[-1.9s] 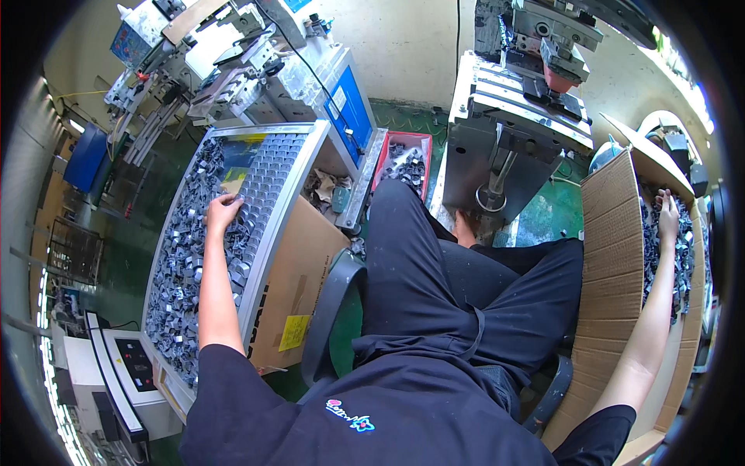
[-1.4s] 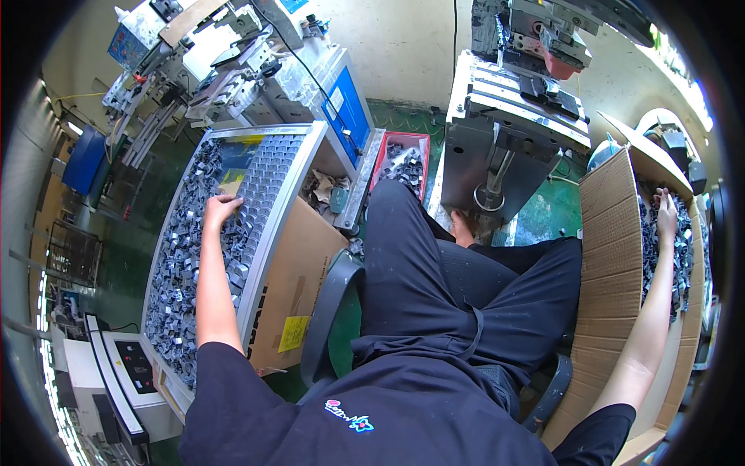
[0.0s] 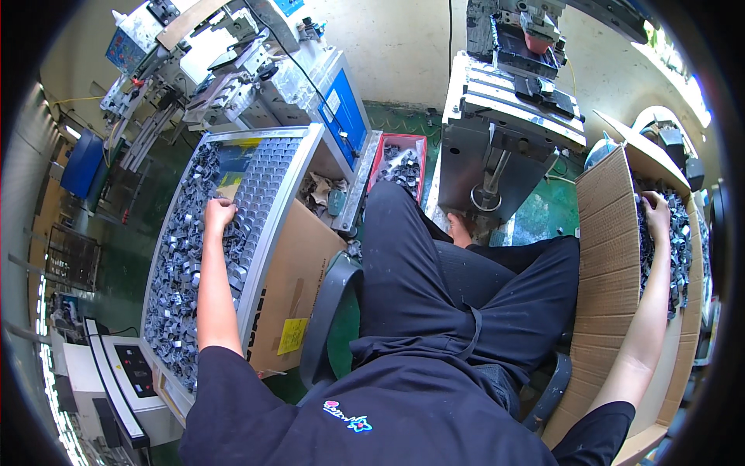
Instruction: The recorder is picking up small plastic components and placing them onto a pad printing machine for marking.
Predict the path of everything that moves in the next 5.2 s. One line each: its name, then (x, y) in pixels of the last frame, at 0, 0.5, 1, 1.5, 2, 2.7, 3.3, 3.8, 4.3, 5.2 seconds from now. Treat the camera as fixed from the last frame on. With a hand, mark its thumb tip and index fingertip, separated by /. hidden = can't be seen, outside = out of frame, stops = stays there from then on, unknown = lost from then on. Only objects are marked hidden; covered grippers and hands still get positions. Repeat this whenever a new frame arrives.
small gray plastic component: (545, 89) (545, 89) (545, 89) (545, 89) (545, 89) (545, 89) (521, 62) (318, 113) (228, 199) (227, 209)
small gray plastic component: hidden hidden (665, 204) (657, 191) (653, 176) (591, 106) (540, 85) (545, 91) stops
left hand: (234, 206)/(232, 204) (235, 205)/(232, 203) (231, 176)/(232, 179) (492, 109)/(483, 90) (555, 109)/(530, 77) (552, 105)/(534, 80) (532, 66)/(512, 62) (318, 118)/(315, 109) (230, 197)/(224, 196) (236, 210)/(227, 204)
right hand: (645, 196)/(644, 192) (651, 206)/(651, 199) (667, 205)/(668, 196) (657, 192)/(663, 186) (655, 175)/(658, 176) (598, 119)/(599, 102) (544, 89)/(545, 84) (618, 94)/(606, 94) (671, 177)/(666, 174) (664, 174)/(658, 173)

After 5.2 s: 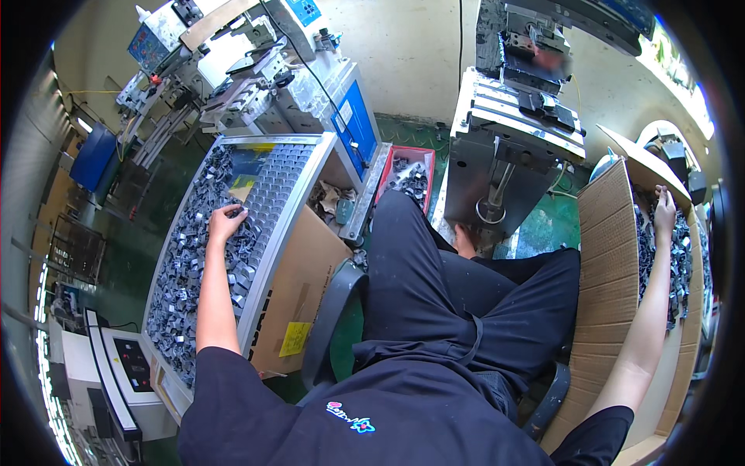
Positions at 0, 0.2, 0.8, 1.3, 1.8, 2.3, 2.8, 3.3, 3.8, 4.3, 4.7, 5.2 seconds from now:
small gray plastic component: (548, 104) (548, 104) (548, 104) (548, 104) (548, 104) (548, 104) (548, 104) (531, 86) (531, 82) (516, 63) (376, 110) (299, 145)
small gray plastic component: hidden hidden hidden hidden (644, 206) (648, 206) (660, 206) (603, 116) (544, 99) (551, 104) stops
left hand: (247, 212)/(238, 205) (249, 210)/(241, 203) (234, 202)/(232, 199) (310, 136)/(317, 140) (536, 111)/(523, 89) (555, 116)/(537, 92) (553, 116)/(538, 93) (543, 93)/(527, 81) (538, 81)/(523, 82) (527, 71)/(507, 61) (378, 107)/(373, 105) (300, 144)/(292, 141)
right hand: (664, 186)/(659, 185) (664, 187)/(659, 186) (663, 188)/(659, 188) (643, 206)/(646, 210) (644, 208)/(647, 208) (648, 209)/(650, 210) (660, 202)/(658, 193) (609, 119)/(606, 112) (552, 106)/(551, 99) (566, 87)/(549, 100) (666, 181)/(658, 179) (650, 191)/(648, 197)

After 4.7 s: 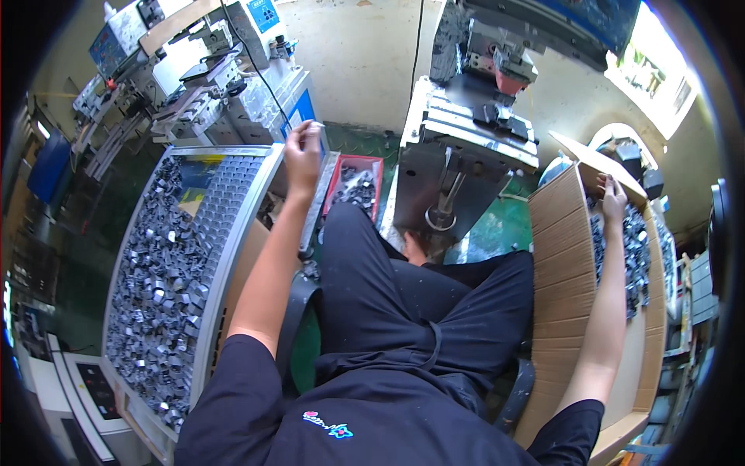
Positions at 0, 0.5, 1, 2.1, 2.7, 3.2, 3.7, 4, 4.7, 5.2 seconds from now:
small gray plastic component: (315, 127) (238, 165) (246, 168) hidden hidden hidden hidden hidden (244, 167) (244, 167)
small gray plastic component: (503, 116) (503, 116) (503, 116) (503, 116) (503, 116) (503, 116) (469, 86) (463, 76) (223, 165) (233, 172)
small gray plastic component: hidden hidden hidden (580, 196) (587, 184) (555, 142) (485, 116) stops
left hand: (318, 123)/(312, 122) (238, 164)/(231, 161) (247, 166)/(236, 162) (304, 102)/(318, 119) (487, 105)/(476, 99) (496, 120)/(483, 102) (475, 85)/(465, 89) (472, 75)/(462, 78) (227, 161)/(223, 158) (239, 173)/(230, 170)
right hand: (610, 174)/(601, 173) (593, 185)/(591, 189) (594, 186)/(592, 190) (580, 195)/(586, 195) (588, 179)/(592, 180) (565, 148)/(563, 139) (491, 118)/(493, 110) (487, 108)/(494, 111) (604, 183)/(598, 186) (601, 183)/(595, 187)

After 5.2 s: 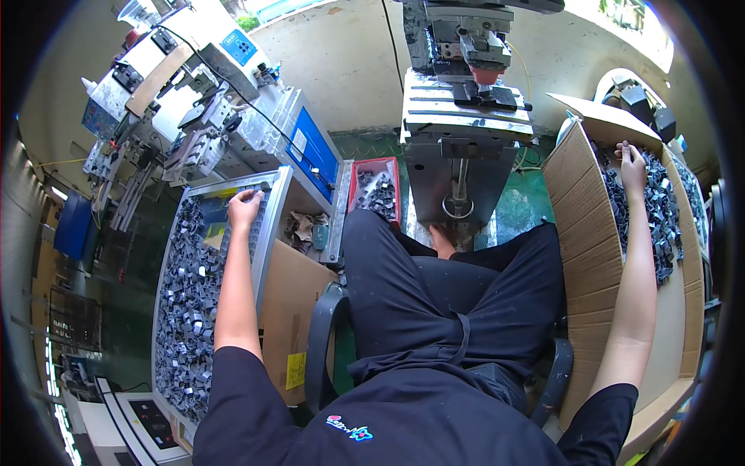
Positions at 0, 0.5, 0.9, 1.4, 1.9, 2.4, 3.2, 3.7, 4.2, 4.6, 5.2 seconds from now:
small gray plastic component: (484, 92) (484, 92) (484, 92) (484, 92) (484, 92) (484, 92) (450, 69) (444, 66) (296, 156) (248, 204) (258, 200)
small gray plastic component: hidden hidden hidden hidden hidden (621, 157) (482, 86) (471, 87) (483, 89) stops
left hand: (260, 192)/(252, 191) (265, 189)/(256, 188) (266, 187)/(257, 187) (257, 185)/(250, 187) (269, 145)/(270, 143) (466, 103)/(450, 80) (459, 66)/(445, 67) (456, 61)/(445, 68) (294, 158)/(291, 153) (251, 200)/(243, 198) (261, 199)/(253, 196)
right hand: (623, 140)/(619, 146) (624, 140)/(618, 147) (624, 140)/(616, 146) (612, 148)/(613, 147) (608, 166)/(615, 154) (621, 154)/(626, 151) (486, 90)/(489, 81) (476, 115)/(478, 86) (570, 128)/(566, 117) (576, 125)/(571, 124) (575, 126)/(568, 127)

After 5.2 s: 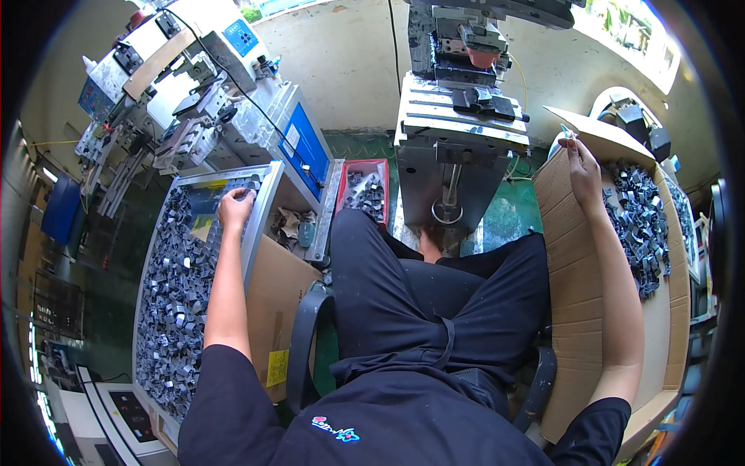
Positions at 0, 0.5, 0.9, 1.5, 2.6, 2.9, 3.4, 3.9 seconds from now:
small gray plastic component: hidden hidden hidden hidden hidden hidden (606, 172) (561, 115)
left hand: (251, 193)/(243, 189) (253, 191)/(244, 188) (255, 191)/(245, 186) (306, 120)/(307, 115) (456, 73)/(458, 69) (456, 80)/(458, 81) (463, 84)/(469, 88) (490, 98)/(475, 87)
right hand: (571, 141)/(564, 142) (571, 141)/(564, 143) (576, 140)/(567, 140) (600, 189)/(605, 187) (606, 191)/(609, 180) (605, 197)/(609, 189) (615, 173)/(617, 166) (576, 126)/(580, 116)

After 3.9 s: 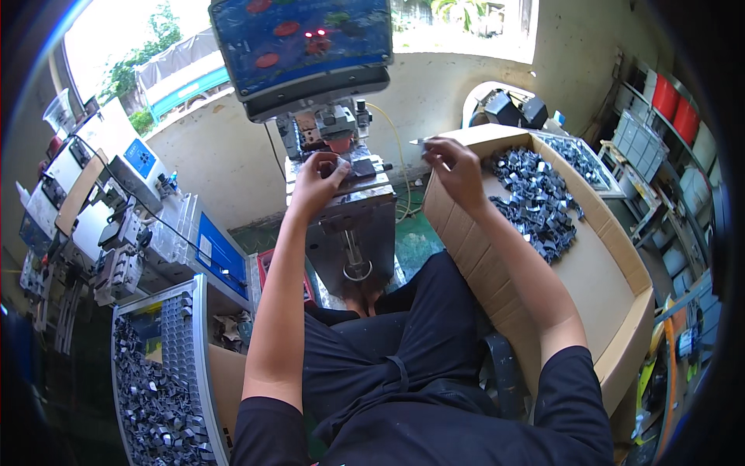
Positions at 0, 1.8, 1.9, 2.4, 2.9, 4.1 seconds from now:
small gray plastic component: (343, 165) (180, 321) (181, 320) (183, 319) (185, 318) hidden
small gray plastic component: (421, 144) (345, 159) stops
left hand: (349, 165)/(336, 159) (181, 318)/(172, 318) (183, 317)/(174, 317) (185, 316)/(177, 316) (178, 312)/(172, 312) (342, 164)/(339, 157)
right hand: (428, 154)/(429, 144) (489, 176)/(493, 176) (490, 177)/(494, 176) (488, 176)/(493, 176) (486, 181)/(492, 181) (493, 157)/(489, 155)

